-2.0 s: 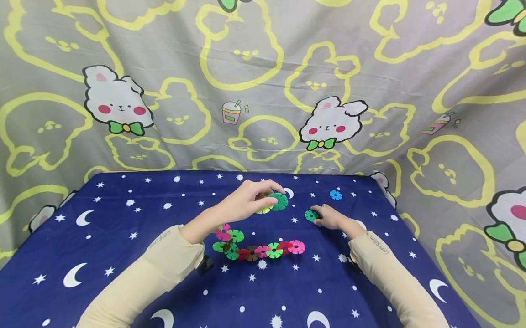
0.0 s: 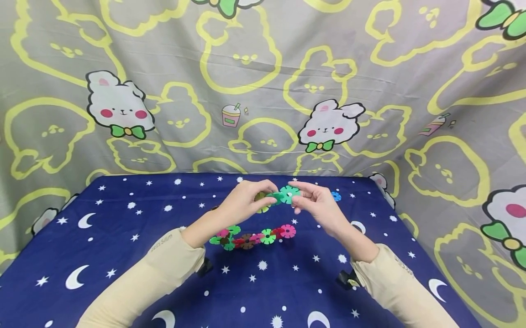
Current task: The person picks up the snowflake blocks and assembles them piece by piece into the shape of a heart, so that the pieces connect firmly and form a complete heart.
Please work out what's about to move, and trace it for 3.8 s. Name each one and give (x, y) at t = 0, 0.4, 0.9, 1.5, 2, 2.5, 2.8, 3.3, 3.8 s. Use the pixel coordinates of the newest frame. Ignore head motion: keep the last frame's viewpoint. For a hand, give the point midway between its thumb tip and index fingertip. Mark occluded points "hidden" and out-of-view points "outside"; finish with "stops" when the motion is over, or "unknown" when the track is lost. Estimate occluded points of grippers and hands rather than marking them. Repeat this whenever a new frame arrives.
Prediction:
multicolored snowflake block chain: (240, 226) (241, 227) (244, 222) (249, 222) (247, 215) (242, 218) (235, 214) (230, 217) (231, 220)
teal snowflake block: (289, 194) (290, 194) (287, 193) (286, 185) (284, 186) (279, 188) (276, 189) (271, 190) (272, 195)
left hand: (279, 200) (277, 200) (278, 195) (279, 182) (286, 189) (283, 191) (279, 191) (274, 192) (275, 197)
right hand: (291, 192) (291, 191) (286, 189) (291, 181) (289, 185) (285, 187) (296, 182) (335, 177) (340, 190)

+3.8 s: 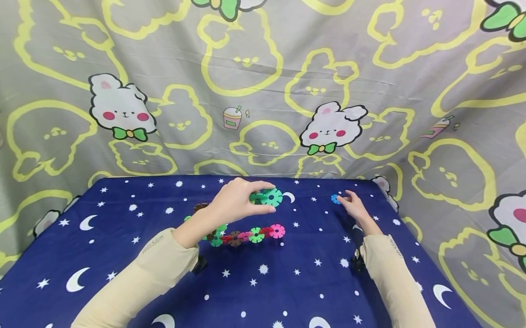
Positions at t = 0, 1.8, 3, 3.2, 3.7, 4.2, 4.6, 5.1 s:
multicolored snowflake block chain: (231, 223) (229, 226) (227, 225) (227, 227) (229, 229) (228, 228) (236, 221) (273, 151)
teal snowflake block: (273, 198) (272, 199) (271, 197) (273, 200) (269, 200) (273, 201) (286, 190) (326, 166)
blue snowflake block: (336, 199) (330, 216) (289, 199) (288, 199) (285, 200) (284, 198) (300, 190) (334, 179)
left hand: (276, 200) (276, 202) (274, 200) (276, 204) (274, 203) (276, 205) (275, 179) (233, 161)
right hand: (342, 193) (335, 215) (293, 196) (292, 196) (285, 197) (283, 199) (299, 187) (337, 175)

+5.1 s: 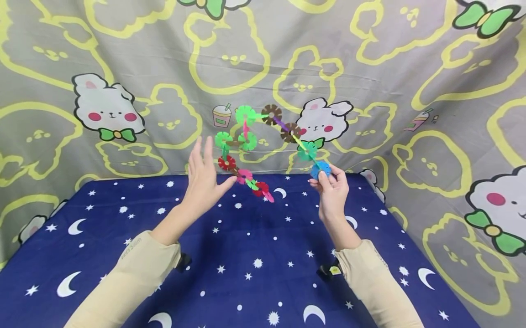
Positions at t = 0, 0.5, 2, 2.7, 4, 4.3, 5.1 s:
multicolored snowflake block chain: (263, 148) (271, 113) (267, 124) (264, 125) (272, 129) (273, 131) (259, 129)
teal snowflake block: (314, 160) (319, 159) (283, 182) (282, 183) (278, 183) (278, 185) (279, 180)
blue snowflake block: (321, 170) (318, 173) (273, 197) (275, 195) (269, 195) (267, 197) (268, 192)
left hand: (224, 158) (253, 171) (259, 170) (259, 175) (251, 171) (252, 172) (247, 168)
right hand: (325, 169) (320, 170) (276, 198) (274, 195) (269, 196) (268, 200) (268, 194)

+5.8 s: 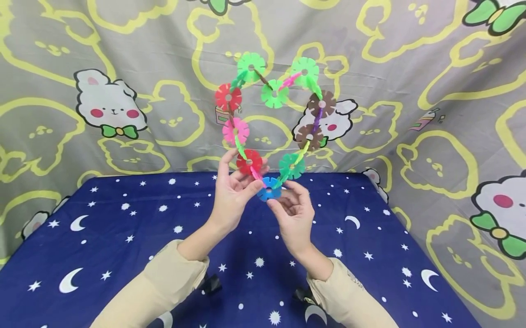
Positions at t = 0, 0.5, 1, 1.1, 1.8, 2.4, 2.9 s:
multicolored snowflake block chain: (274, 121) (275, 131) (271, 149) (270, 153) (262, 187) (255, 200) hidden
teal snowflake block: (283, 178) (281, 184) (278, 192) (278, 194) (270, 214) (264, 223) hidden
blue snowflake block: (269, 189) (270, 194) (268, 202) (268, 203) (263, 221) (258, 230) hidden
left hand: (252, 165) (256, 169) (255, 175) (256, 177) (250, 201) (246, 213) unknown
right hand: (277, 192) (283, 186) (275, 195) (275, 197) (268, 216) (263, 226) unknown

